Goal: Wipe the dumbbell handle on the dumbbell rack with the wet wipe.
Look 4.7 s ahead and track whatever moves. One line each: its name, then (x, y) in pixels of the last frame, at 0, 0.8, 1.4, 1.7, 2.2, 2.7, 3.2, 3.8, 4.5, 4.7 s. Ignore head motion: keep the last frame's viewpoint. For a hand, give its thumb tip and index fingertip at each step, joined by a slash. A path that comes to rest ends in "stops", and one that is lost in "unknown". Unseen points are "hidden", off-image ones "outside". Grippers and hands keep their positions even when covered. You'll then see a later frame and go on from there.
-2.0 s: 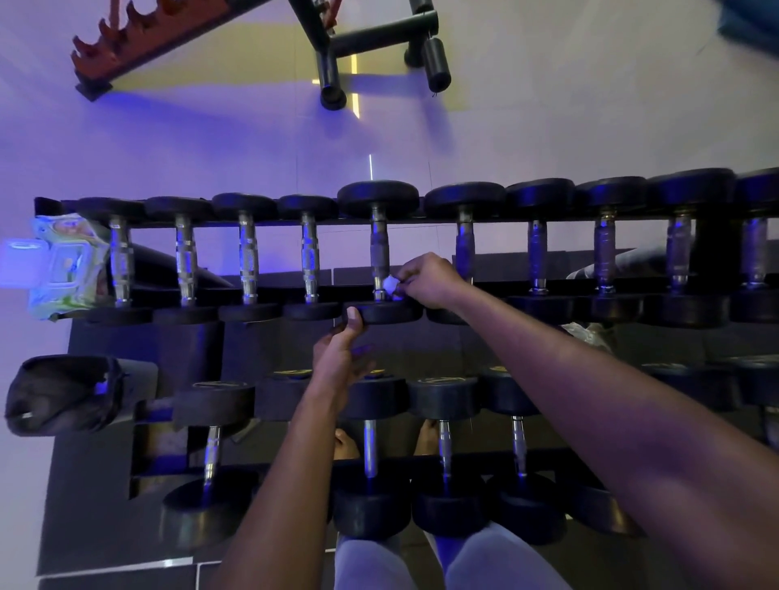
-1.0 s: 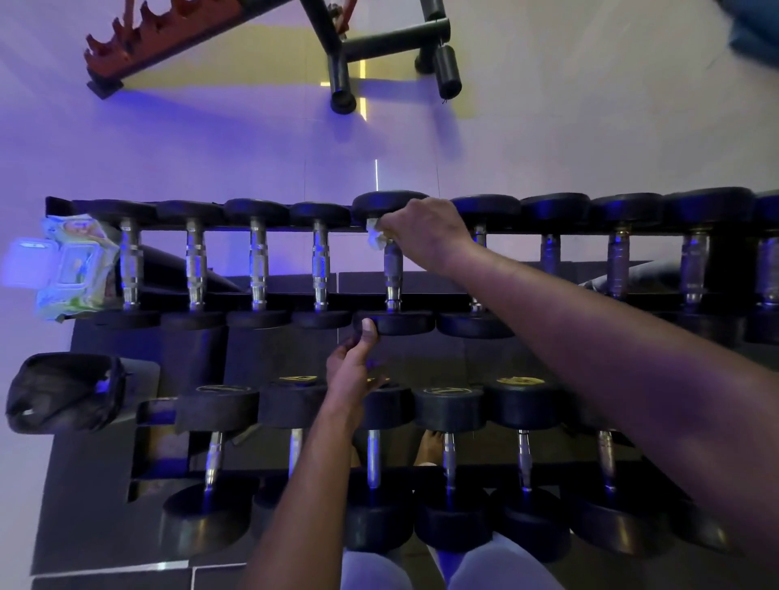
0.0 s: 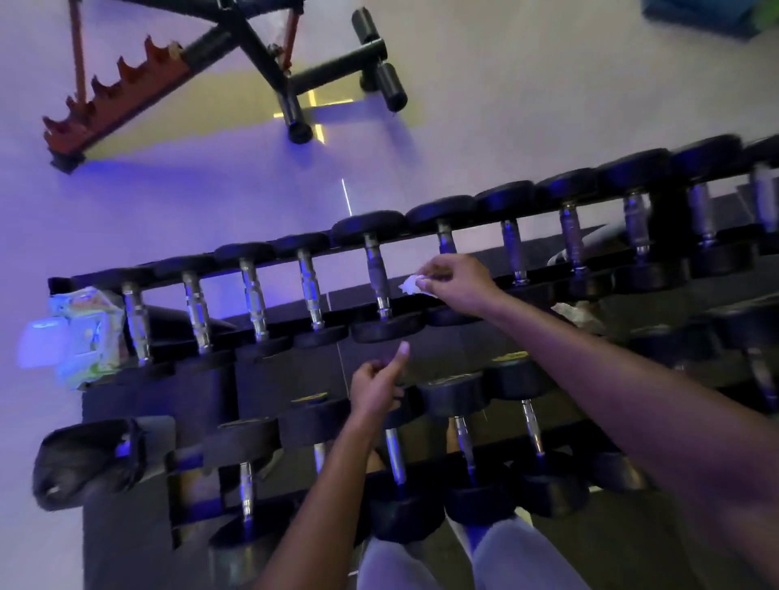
white wet wipe: (414, 286) (505, 265) (466, 287) (451, 291) (457, 292) (461, 290) (453, 244) (446, 229) (459, 228) (460, 228)
left hand: (404, 347)/(394, 367) (467, 312)/(461, 333) (458, 315)/(446, 334) (455, 316)/(450, 333) (454, 318)/(451, 332) (453, 317)/(449, 333) (454, 317)/(447, 331) stops
right hand: (414, 281)/(414, 278) (510, 278)/(502, 266) (470, 285)/(461, 281) (452, 289)/(448, 285) (461, 290)/(463, 284) (461, 296)/(469, 286) (447, 246)/(467, 247) (438, 228)/(468, 223) (459, 238)/(451, 232) (457, 240)/(460, 231)

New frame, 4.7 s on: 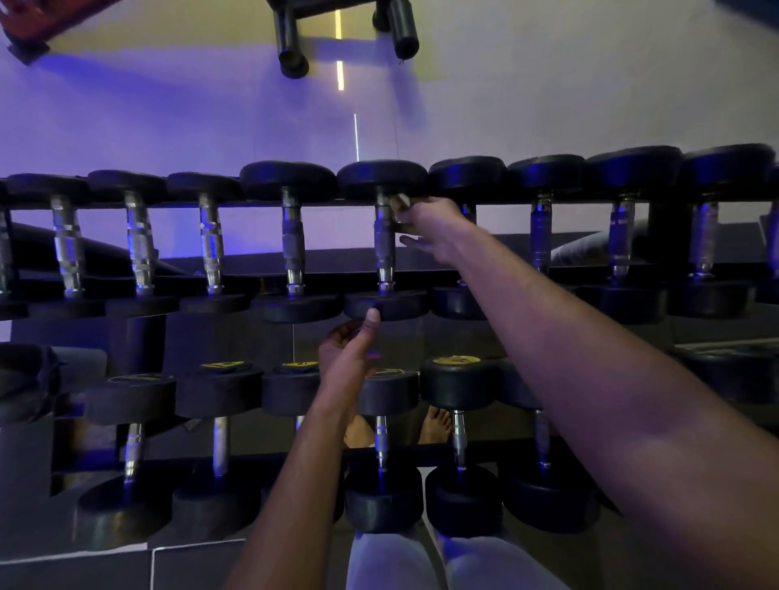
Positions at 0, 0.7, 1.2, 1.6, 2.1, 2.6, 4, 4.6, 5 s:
white wet wipe: (400, 203) (389, 266) (361, 216) (362, 240) (366, 287) (404, 231) (373, 234) (393, 276) (396, 236)
left hand: (374, 311)/(373, 324) (373, 312)/(373, 327) (371, 314)/(372, 326) (372, 313)/(371, 330) (373, 315)/(372, 331) (421, 317)/(363, 312) (370, 308)/(372, 318) (371, 307)/(372, 324) (370, 309)/(374, 326)
right hand: (396, 219)/(399, 207) (387, 270)/(399, 271) (403, 203)/(384, 217) (392, 221)/(385, 235) (380, 282)/(377, 287) (409, 224)/(408, 219) (377, 238)/(379, 233) (389, 283)/(403, 282) (391, 240)/(396, 235)

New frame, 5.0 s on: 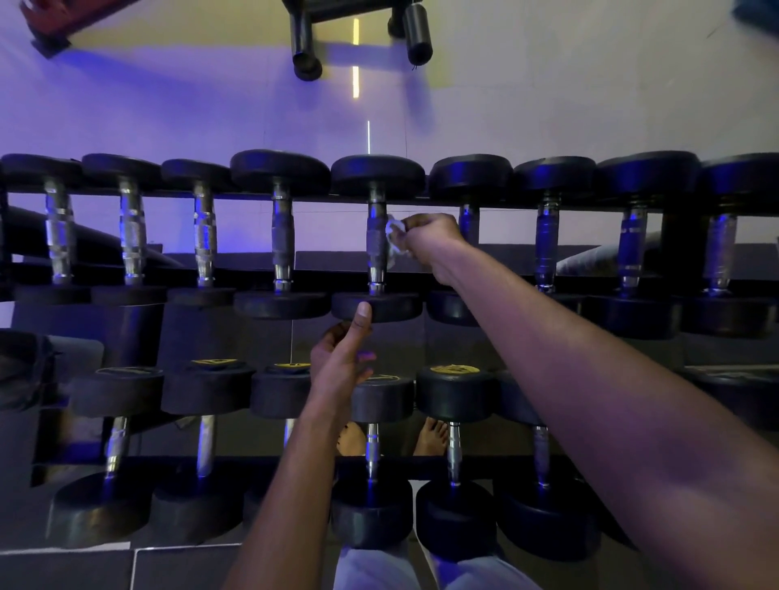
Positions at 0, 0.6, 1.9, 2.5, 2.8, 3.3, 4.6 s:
white wet wipe: (394, 234) (367, 199) (361, 286) (475, 270) (500, 257) (470, 274) (480, 278)
left hand: (362, 308)/(368, 326) (359, 309)/(369, 326) (374, 312)/(368, 331) (442, 342)/(430, 358) (472, 318)/(446, 335) (477, 315)/(468, 346) (476, 317)/(467, 333)
right hand: (389, 238)/(395, 233) (382, 194)/(376, 191) (371, 280)/(365, 281) (479, 270)/(477, 253) (498, 266)/(489, 250) (482, 277)/(468, 273) (480, 280)/(483, 278)

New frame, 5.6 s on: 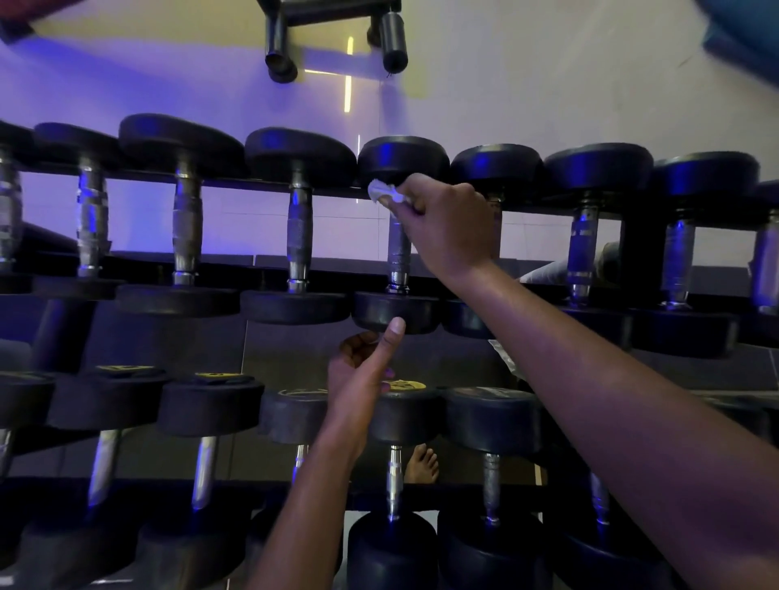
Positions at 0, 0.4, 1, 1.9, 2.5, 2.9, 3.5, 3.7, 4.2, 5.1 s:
white wet wipe: (385, 192) (388, 199) (421, 200) (401, 253) (368, 217) (368, 287) (407, 196) (407, 189) (396, 190) (411, 277)
left hand: (392, 326)/(386, 338) (391, 325)/(385, 340) (391, 325)/(389, 336) (395, 323)/(387, 338) (390, 327)/(384, 338) (393, 327)/(386, 340) (423, 332)/(369, 314) (394, 322)/(391, 328) (399, 318)/(393, 323) (400, 319)/(399, 330)
right hand: (390, 190)/(407, 194) (391, 198)/(399, 198) (411, 208)/(406, 205) (394, 248)/(405, 253) (406, 196)/(390, 208) (383, 280)/(379, 282) (417, 198)/(413, 195) (425, 190)/(419, 187) (410, 191)/(410, 191) (412, 274)/(417, 275)

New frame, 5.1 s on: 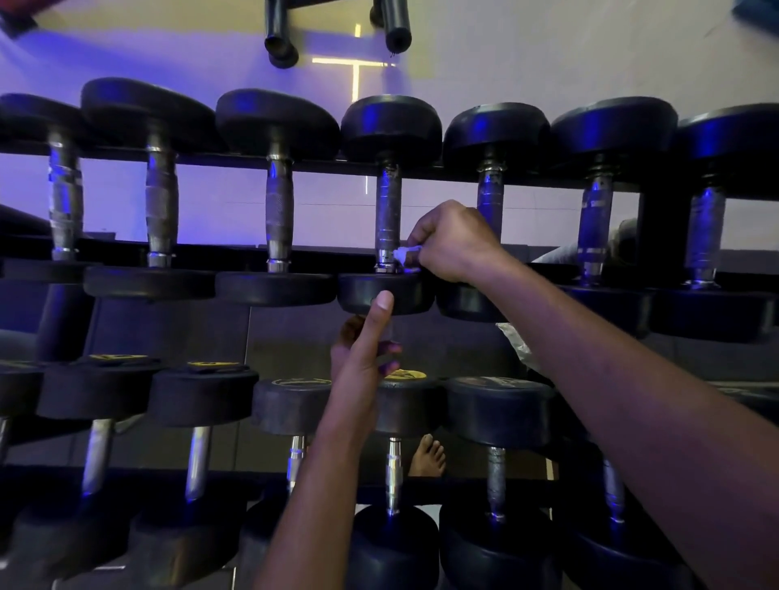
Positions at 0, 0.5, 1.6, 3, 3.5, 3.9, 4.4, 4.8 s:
white wet wipe: (405, 257) (406, 189) (361, 189) (434, 248) (548, 227) (484, 258) (473, 260) (512, 264)
left hand: (388, 300)/(392, 315) (390, 304)/(390, 328) (379, 303)/(384, 320) (421, 313)/(422, 330) (511, 306)/(461, 327) (506, 311)/(459, 331) (508, 311)/(464, 330) (500, 315)/(465, 331)
right hand: (407, 254)/(411, 255) (417, 201)/(411, 198) (400, 167)/(390, 184) (441, 240)/(437, 234) (545, 252)/(541, 221) (500, 258)/(482, 259) (479, 259)/(480, 256) (531, 269)/(519, 268)

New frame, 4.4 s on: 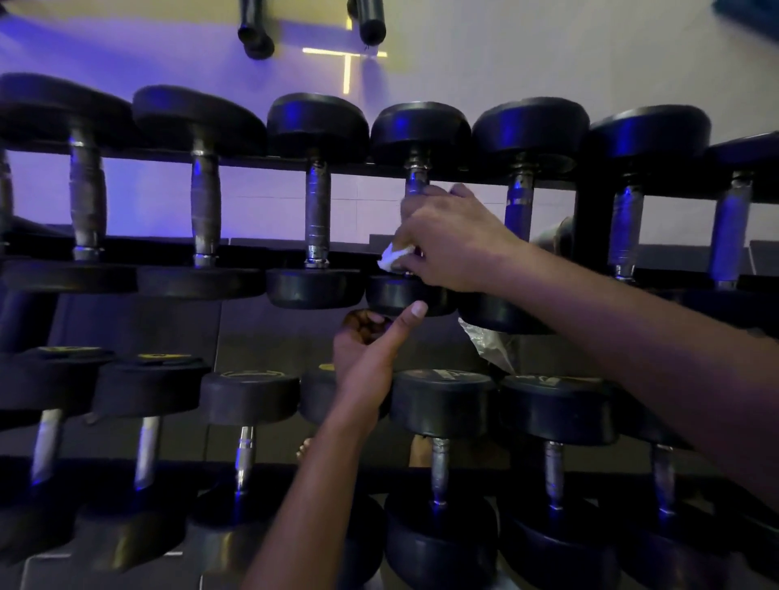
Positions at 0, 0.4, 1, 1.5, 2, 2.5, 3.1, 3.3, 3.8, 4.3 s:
white wet wipe: (394, 257) (438, 261) (413, 249) (410, 186) (389, 173) (438, 175) (434, 178) (430, 187) (426, 260) (393, 176)
left hand: (422, 306)/(388, 325) (417, 311)/(389, 325) (418, 307)/(397, 326) (417, 315)/(398, 331) (418, 309)/(398, 330) stops
right hand: (398, 257)/(402, 253) (456, 266)/(445, 264) (407, 259)/(405, 246) (407, 182)/(412, 180) (396, 163)/(399, 168) (430, 172)/(433, 185) (425, 177)/(429, 174) (418, 186)/(427, 177) (415, 264)/(430, 266) (408, 168)/(398, 172)

